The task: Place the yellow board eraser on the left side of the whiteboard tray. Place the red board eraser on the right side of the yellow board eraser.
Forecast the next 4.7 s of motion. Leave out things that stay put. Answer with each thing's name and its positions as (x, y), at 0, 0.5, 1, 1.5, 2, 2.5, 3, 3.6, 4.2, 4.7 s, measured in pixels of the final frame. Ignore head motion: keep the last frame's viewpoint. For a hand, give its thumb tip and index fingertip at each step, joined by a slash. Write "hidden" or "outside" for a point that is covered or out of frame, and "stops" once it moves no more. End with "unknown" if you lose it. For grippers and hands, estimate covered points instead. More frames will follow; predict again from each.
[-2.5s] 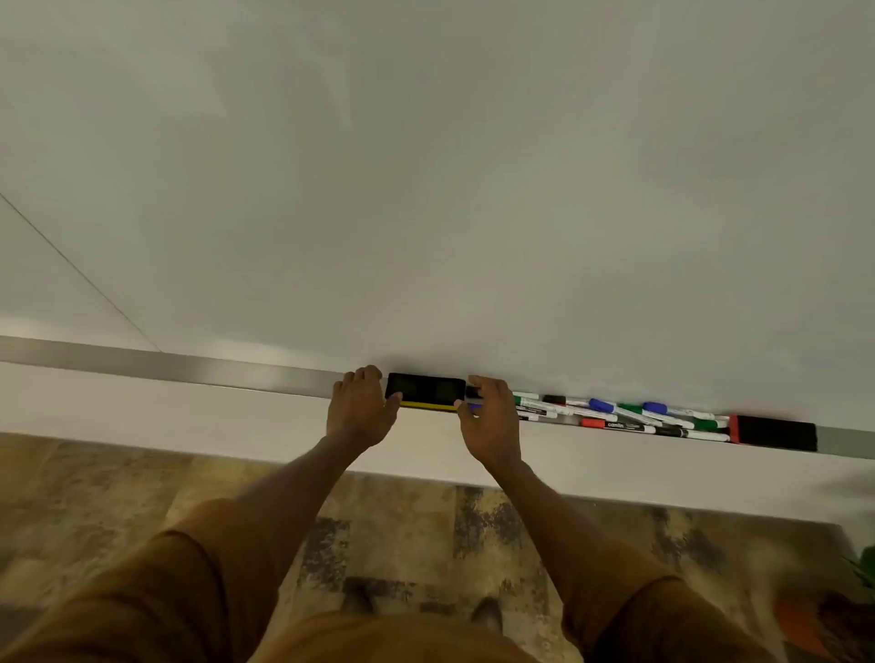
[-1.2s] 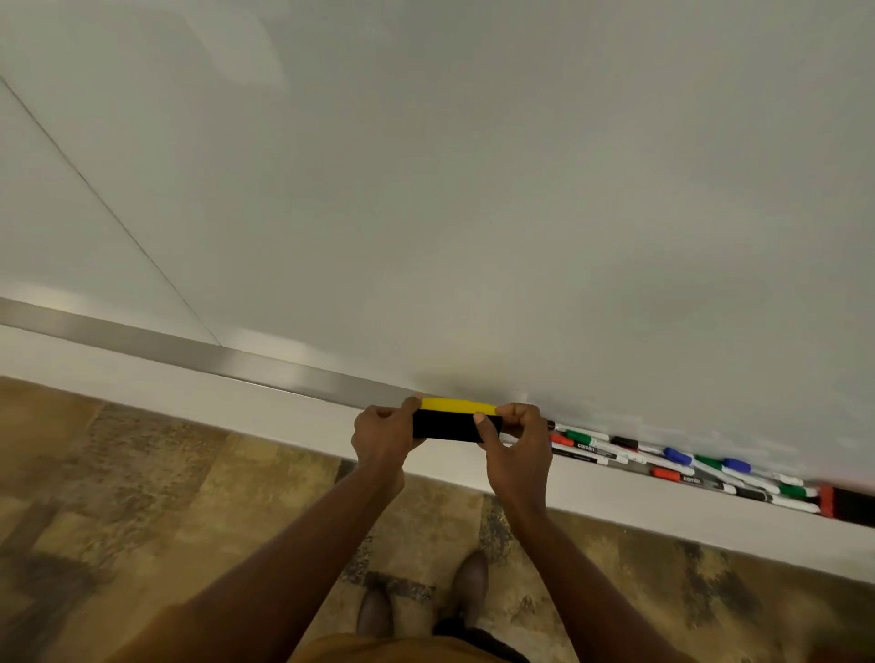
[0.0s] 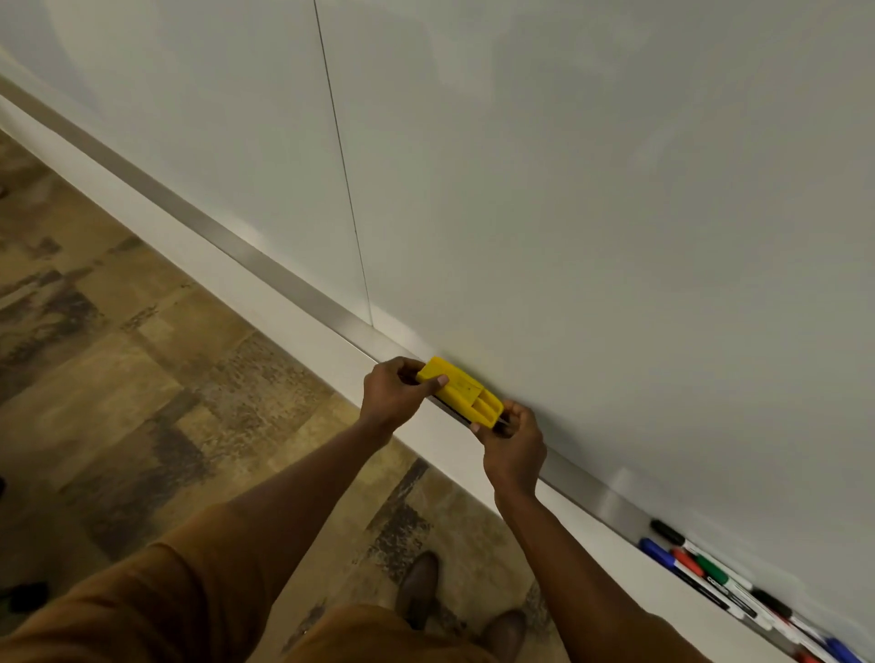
yellow board eraser: (461, 392) (451, 394) (451, 394) (449, 394) (445, 391) stops
left hand: (444, 377)/(425, 372) (436, 379)/(419, 371) (433, 377)/(414, 372) (433, 377)/(412, 380) (430, 379)/(409, 378) (543, 442)/(528, 449) outside outside outside outside
right hand: (471, 429)/(500, 408) (460, 428)/(485, 406) (460, 425)/(478, 408) (455, 424)/(474, 407) (446, 429)/(475, 408) (559, 520)/(570, 512) outside outside outside outside

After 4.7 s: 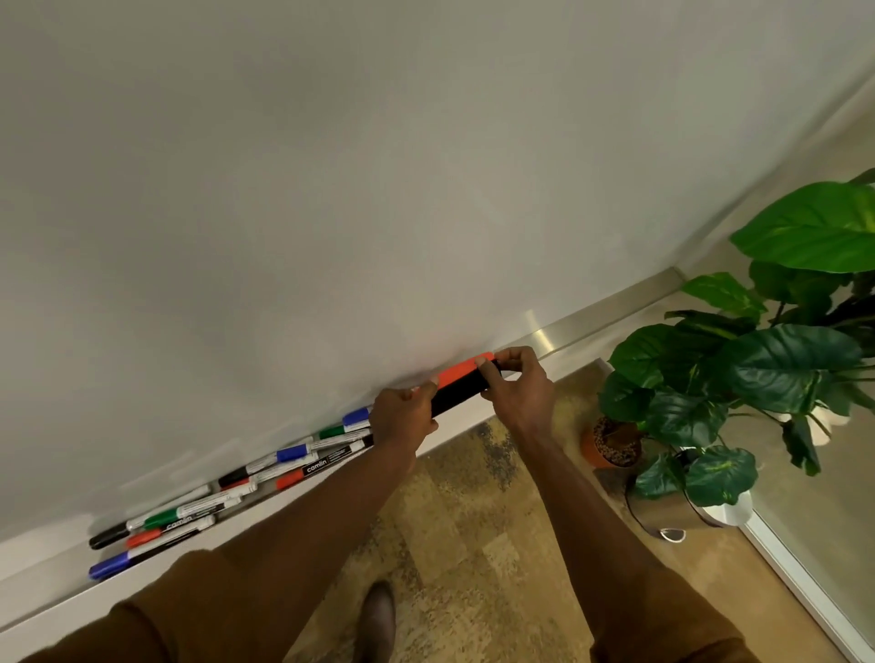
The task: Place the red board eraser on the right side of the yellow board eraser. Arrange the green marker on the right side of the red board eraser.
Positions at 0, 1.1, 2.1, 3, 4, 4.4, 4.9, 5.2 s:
red board eraser: (462, 383) (60, 580) outside outside stops
left hand: (437, 378)/(432, 404) outside outside outside outside outside (97, 583)/(98, 556) (123, 567)/(121, 542)
right hand: (482, 356)/(497, 360) (94, 602)/(98, 580) outside outside outside (30, 639)/(26, 623) (222, 521)/(211, 509) (237, 509)/(220, 493)

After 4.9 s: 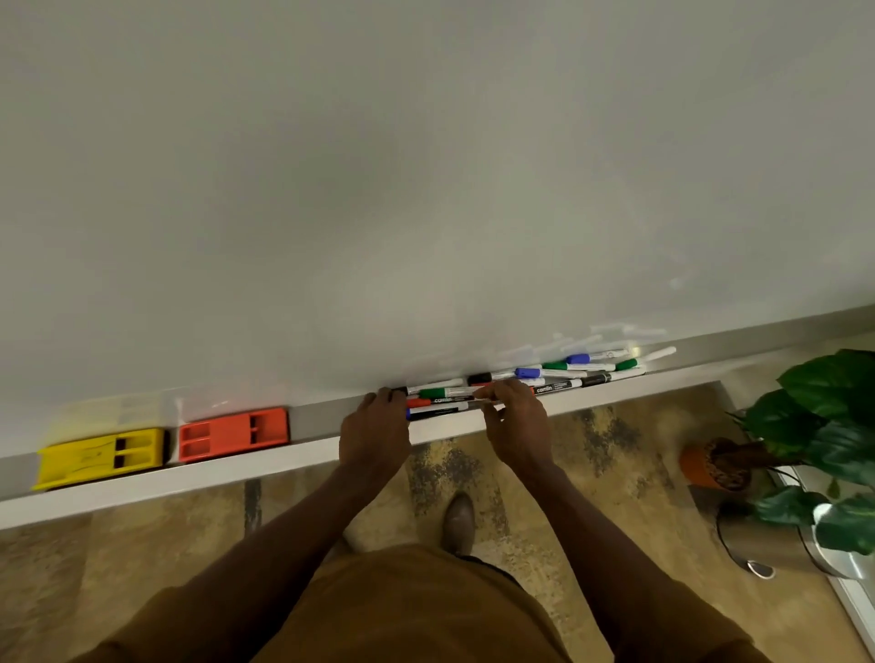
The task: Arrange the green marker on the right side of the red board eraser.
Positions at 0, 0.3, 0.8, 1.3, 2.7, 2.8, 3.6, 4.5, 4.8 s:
green marker: (447, 392) (447, 392) (471, 391) (504, 398) (553, 423) (561, 418) (527, 420) (511, 446) (514, 450)
green marker: (645, 358) (645, 358) (645, 358) (645, 358) (621, 373) (592, 385) (524, 417) (511, 442) (512, 445)
green marker: (576, 366) (576, 366) (576, 366) (576, 366) (576, 366) (576, 366) (575, 367) (585, 366) (623, 364)
blue marker with white barrel: (597, 357) (597, 357) (597, 357) (597, 357) (597, 357) (597, 357) (597, 357) (606, 356) (628, 363)
left hand: (401, 423)/(399, 404) (411, 419)/(406, 400) (422, 416)/(417, 408) (482, 385)/(477, 401) (559, 417)/(562, 421) (566, 412)/(569, 416) (534, 416)/(535, 413) (523, 438)/(522, 443) (524, 442)/(524, 445)
right hand: (485, 407)/(480, 396) (487, 403)/(479, 386) (507, 409)/(500, 387) (522, 433)/(525, 415) (653, 386)/(652, 372) (622, 403)/(621, 393) (616, 370)/(613, 366) (632, 379)/(624, 358) (668, 375)/(664, 360)

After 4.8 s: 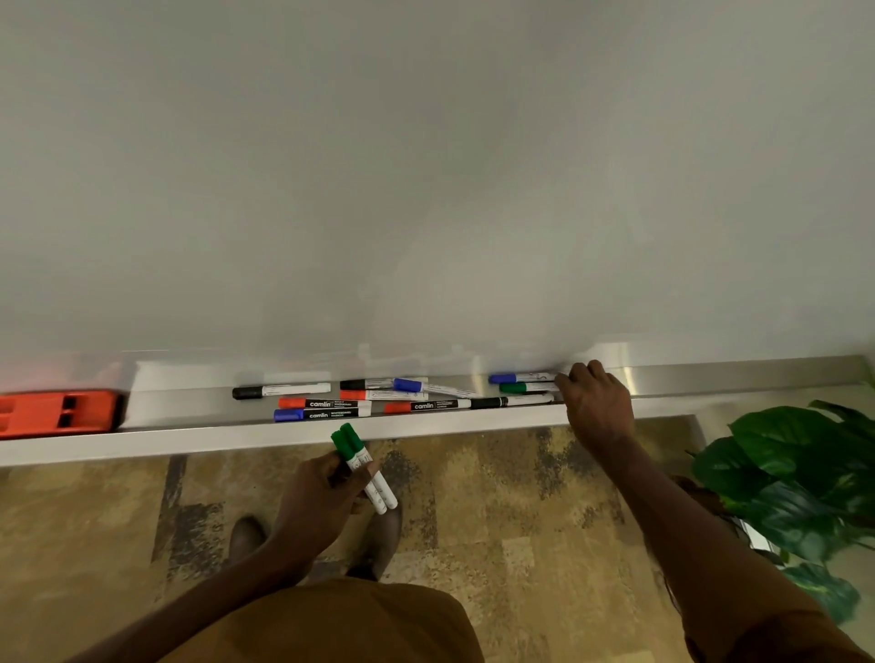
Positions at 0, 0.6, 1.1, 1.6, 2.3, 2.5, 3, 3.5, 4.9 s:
green marker: (360, 472) (366, 464) (267, 450) (179, 436) (182, 431) (188, 427) stops
green marker: (370, 465) (377, 459) (273, 440) (179, 428) (181, 423) (187, 418) (194, 414) (186, 416) (195, 412)
green marker: (535, 387) (576, 386) (468, 403) (210, 394) (216, 400) (214, 396) (201, 394) (187, 407) (194, 398)
left hand: (371, 465)/(372, 468) (376, 456)/(377, 463) (269, 439)/(273, 445) (181, 419)/(186, 434) (181, 421)/(186, 432) (189, 416)/(188, 427) (201, 409)/(198, 422) (198, 401)/(194, 426) (230, 470)/(181, 434)
right hand: (575, 407)/(572, 389) (627, 405)/(615, 388) (508, 429)/(502, 418) (246, 405)/(246, 400) (249, 412)/(246, 400) (253, 410)/(247, 397) (243, 412)/(230, 399) (237, 425)/(222, 411) (228, 426)/(213, 405)

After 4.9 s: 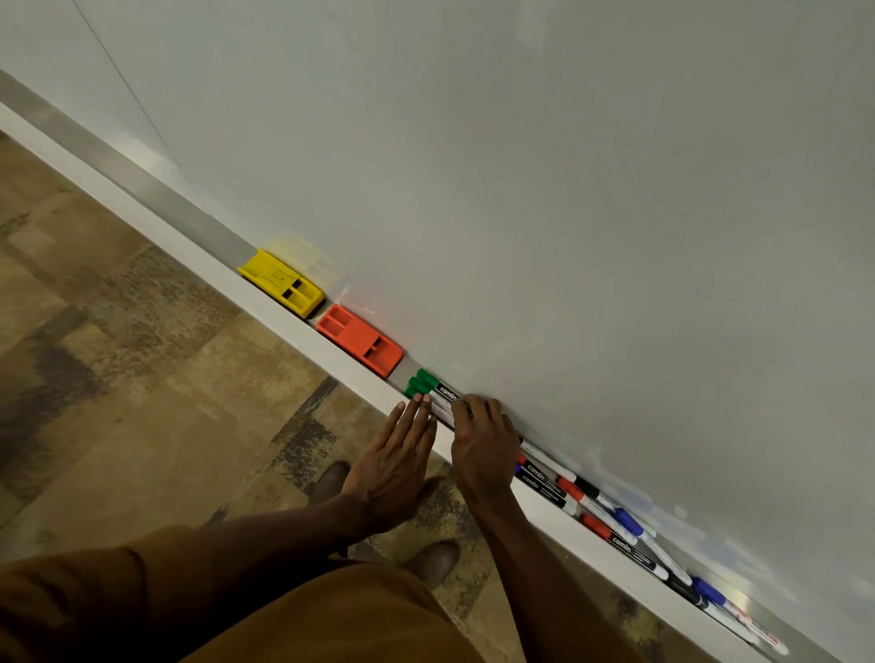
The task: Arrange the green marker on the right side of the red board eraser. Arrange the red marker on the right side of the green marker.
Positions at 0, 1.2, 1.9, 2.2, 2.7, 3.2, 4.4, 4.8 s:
blue marker with black label: (541, 488) (541, 488) (541, 488) (541, 488) (560, 506) (668, 556) (751, 655) outside
black marker: (544, 458) (544, 458) (566, 478) (571, 486) hidden hidden (707, 570) (714, 577)
left hand: (445, 474)/(426, 416) (484, 468)/(493, 455) (520, 471)/(514, 464) (529, 479)/(518, 472) (489, 473)/(510, 471) (509, 467)/(516, 462) (664, 564)/(664, 566) (669, 573)/(678, 570)
right hand: (458, 435)/(460, 412) (540, 514)/(548, 492) (564, 523)/(568, 503) (567, 519)/(574, 504) (577, 525)/(580, 503) (665, 576)/(674, 564) outside outside

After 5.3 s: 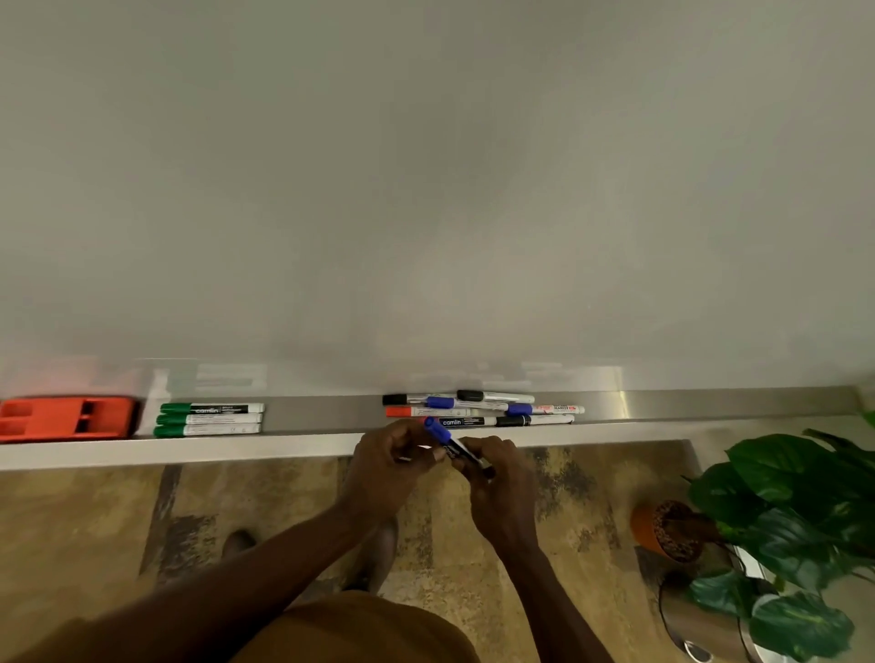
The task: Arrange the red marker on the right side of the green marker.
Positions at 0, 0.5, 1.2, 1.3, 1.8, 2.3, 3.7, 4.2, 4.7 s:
red marker: (435, 448) (405, 457) (387, 470) (388, 470) (377, 468) (337, 485) (324, 493) (303, 490) (282, 486)
red marker: (458, 421) (458, 421) (458, 421) (458, 421) (449, 424) (367, 427) (319, 427) stops
red marker: (428, 411) (428, 411) (428, 411) (428, 411) (428, 411) hidden (399, 430) (312, 416) (297, 421)
blue marker with black label: (458, 448) (536, 409) (546, 409) stops
left hand: (436, 453)/(440, 428) (390, 448)/(393, 445) (376, 451)/(380, 459) (375, 450)/(379, 458) (362, 451)/(366, 459) (315, 469)/(322, 479) (299, 477)/(307, 485) (275, 476)/(282, 487) (262, 467)/(260, 471)
right hand: (460, 462)/(460, 449) (555, 421)/(556, 412) (511, 428)/(507, 413) (473, 438)/(474, 422) (468, 440)/(465, 421) (388, 437)/(385, 422) (430, 439)/(412, 422) (347, 424)/(341, 411) (323, 444)/(323, 416)

